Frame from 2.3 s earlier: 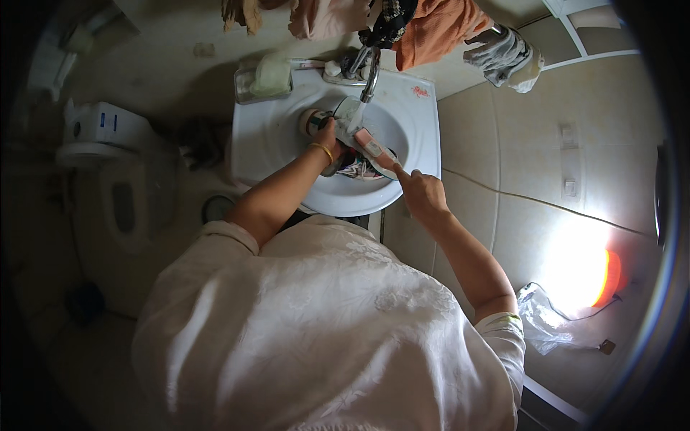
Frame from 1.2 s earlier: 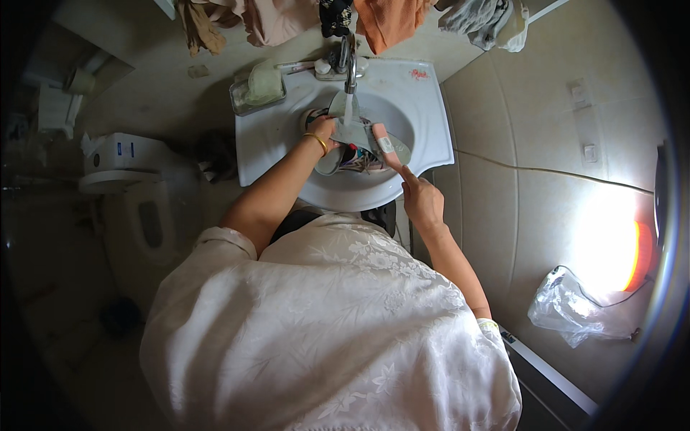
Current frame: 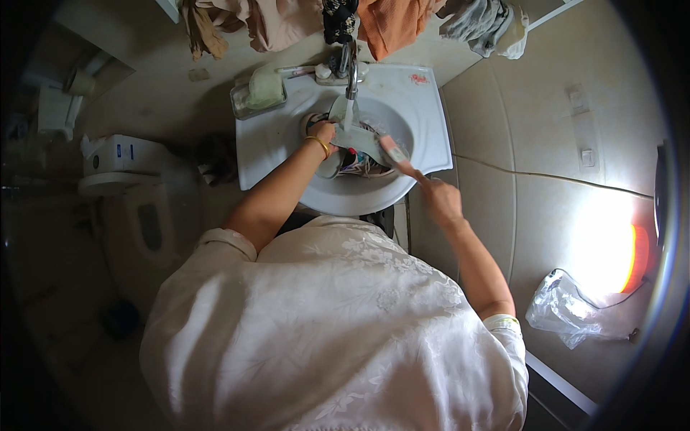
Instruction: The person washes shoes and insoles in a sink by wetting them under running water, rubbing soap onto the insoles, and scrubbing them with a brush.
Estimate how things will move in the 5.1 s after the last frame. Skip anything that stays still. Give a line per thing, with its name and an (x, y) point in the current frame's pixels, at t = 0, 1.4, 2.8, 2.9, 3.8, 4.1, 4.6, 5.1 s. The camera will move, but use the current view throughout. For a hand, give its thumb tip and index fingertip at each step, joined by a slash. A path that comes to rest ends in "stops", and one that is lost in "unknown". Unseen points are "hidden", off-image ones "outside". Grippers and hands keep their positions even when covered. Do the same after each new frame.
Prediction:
pink scrub brush: (402, 162) (364, 156) (371, 159) (390, 150) (405, 139) (365, 155) (372, 161) (373, 132)
grey insole with blue underside: (361, 139) (361, 138) (356, 130) (355, 136) (359, 128) (352, 133) (343, 129) (342, 132)
left hand: (332, 125)/(335, 120) (328, 155)/(335, 139) (328, 151)/(335, 135) (330, 151)/(337, 135) (346, 150)/(334, 136) (336, 133)/(344, 138) (325, 135)/(337, 142) (328, 135)/(340, 141)
right hand: (427, 187)/(414, 167) (383, 183)/(380, 171) (400, 183)/(392, 168) (403, 173)/(400, 159) (415, 155)/(414, 148) (391, 187)/(388, 168) (391, 184)/(387, 167) (389, 155)/(383, 139)

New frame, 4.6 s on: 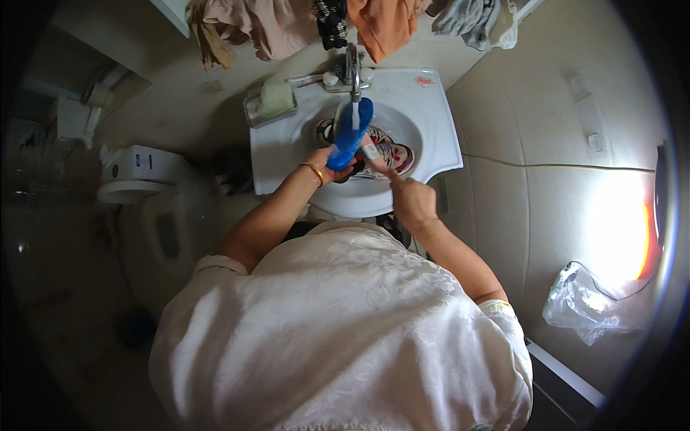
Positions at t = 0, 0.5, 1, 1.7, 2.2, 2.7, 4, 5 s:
pink scrub brush: (378, 162) (378, 133) (360, 144) (404, 140) (345, 150) (424, 134) hidden (420, 107)
left hand: (333, 141)/(346, 147) (336, 140)/(348, 146) (339, 144)/(340, 145) (346, 159)/(332, 143) (339, 159)/(321, 144) (339, 142)/(330, 130) (260, 111)/(252, 106) (283, 104)/(267, 87)
right hand: (399, 182)/(394, 167) (395, 154)/(388, 140) (384, 167)/(378, 154) (421, 173)/(418, 154) (371, 169)/(361, 156) (440, 150)/(443, 141) (357, 77)/(355, 59) (393, 143)/(404, 135)

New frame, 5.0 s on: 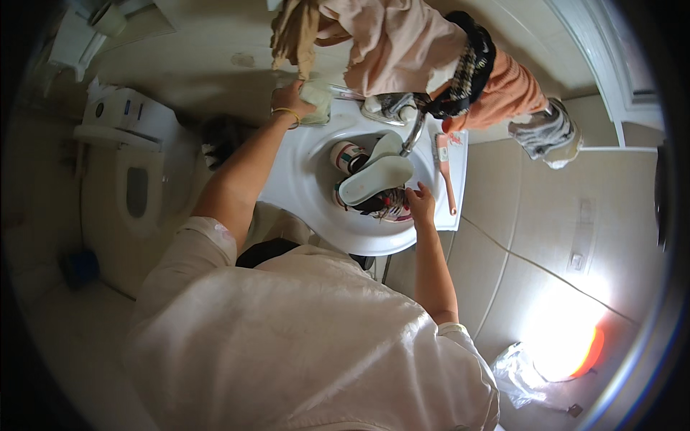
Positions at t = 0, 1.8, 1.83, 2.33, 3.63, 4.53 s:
grey insole with blue underside: (375, 179) (375, 179) (375, 179) (390, 171) (373, 182) (289, 168)
pale soap bar in mesh bag: (313, 97) (349, 149) (356, 155) (382, 160) (333, 179) (249, 150)
left hand: (310, 106)/(300, 80) (332, 135)/(345, 138) (341, 138)/(351, 142) (377, 154)/(365, 151) (322, 167)/(319, 171) (237, 152)/(244, 150)
right hand: (404, 186)/(414, 180) (361, 196)/(355, 201) (360, 194)/(353, 199) (347, 180)/(342, 185) (361, 204)/(357, 211) (306, 194)/(317, 196)

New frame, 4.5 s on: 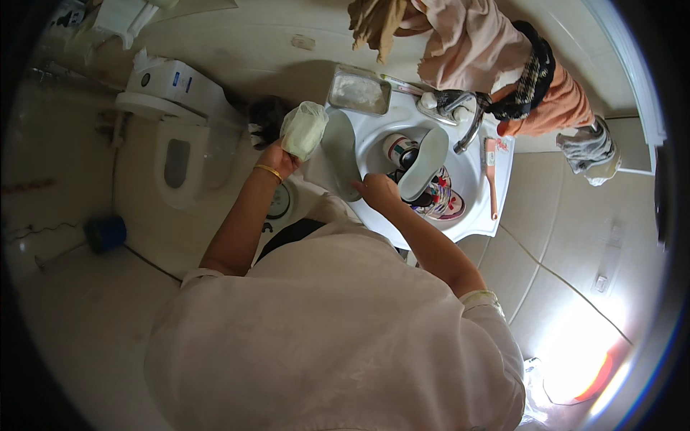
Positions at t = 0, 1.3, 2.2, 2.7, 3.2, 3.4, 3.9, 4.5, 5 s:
pink scrub brush: (491, 175) (491, 175) (491, 175) (489, 172) (365, 176) (363, 173) (362, 174) (427, 205) (496, 257)
grey insole with blue underside: (341, 154) (338, 165) (342, 155) (342, 155) (342, 163) (342, 162) (344, 162) (346, 154) (456, 185)
pale soap bar in mesh bag: (304, 130) (329, 96) (349, 90) stops
left hand: (291, 131)/(297, 130) (323, 93)/(317, 97) (330, 87)/(314, 80) (342, 173)/(329, 148) (343, 182)/(330, 158) (343, 181)/(330, 158) (347, 179)/(333, 156) (336, 152)/(327, 142) (449, 175)/(447, 159)
right hand: (355, 182)/(365, 185) (345, 149)/(343, 135) (438, 173)/(447, 162) (489, 198)/(496, 191) (392, 207)/(385, 189) (388, 200)/(381, 185) (389, 192)/(382, 180) (439, 244)/(441, 231) (490, 284)/(491, 274)

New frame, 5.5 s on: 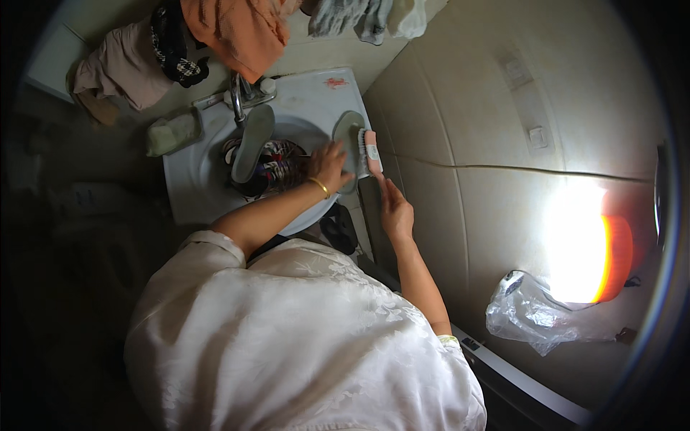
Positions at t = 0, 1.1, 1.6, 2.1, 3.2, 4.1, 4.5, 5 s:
pink scrub brush: (375, 165) (348, 150) (351, 177) (361, 141) (351, 155) (357, 127) (364, 131) (365, 144)
left hand: (344, 166)/(337, 144) (347, 187)/(345, 165) (343, 188)/(342, 166) (346, 186)/(346, 164) (341, 187)/(344, 165) (348, 187)/(348, 161) stops
right hand: (387, 190)/(390, 179) (367, 179)/(368, 165) (369, 198)/(371, 184) (374, 174)/(376, 161) (371, 189)/(369, 167) (377, 162)/(372, 143) (381, 172)/(381, 152) (379, 172)/(382, 158)

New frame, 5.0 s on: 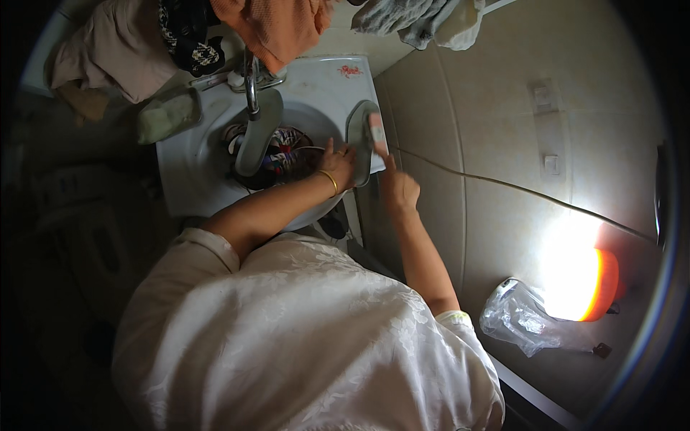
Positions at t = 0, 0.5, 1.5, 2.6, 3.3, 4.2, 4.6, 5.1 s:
pink scrub brush: (379, 142) (371, 173) (376, 124) (387, 160) (369, 127) (368, 114) (368, 114) (369, 122)
grey insole with blue underside: (360, 142) (358, 137) (362, 140) (351, 128) (355, 136) stops
left hand: (353, 182)/(352, 156) (350, 181)/(351, 153) (355, 177)/(353, 154) (341, 152)/(334, 144) (344, 190)/(347, 171) (342, 190)/(351, 166) stops
right hand: (389, 170)/(392, 155) (386, 202)/(387, 178) (386, 158)/(387, 146) (403, 187)/(402, 173) (380, 161)/(376, 138) (380, 147)/(375, 129) (380, 148)/(377, 128) (381, 154)/(377, 135)

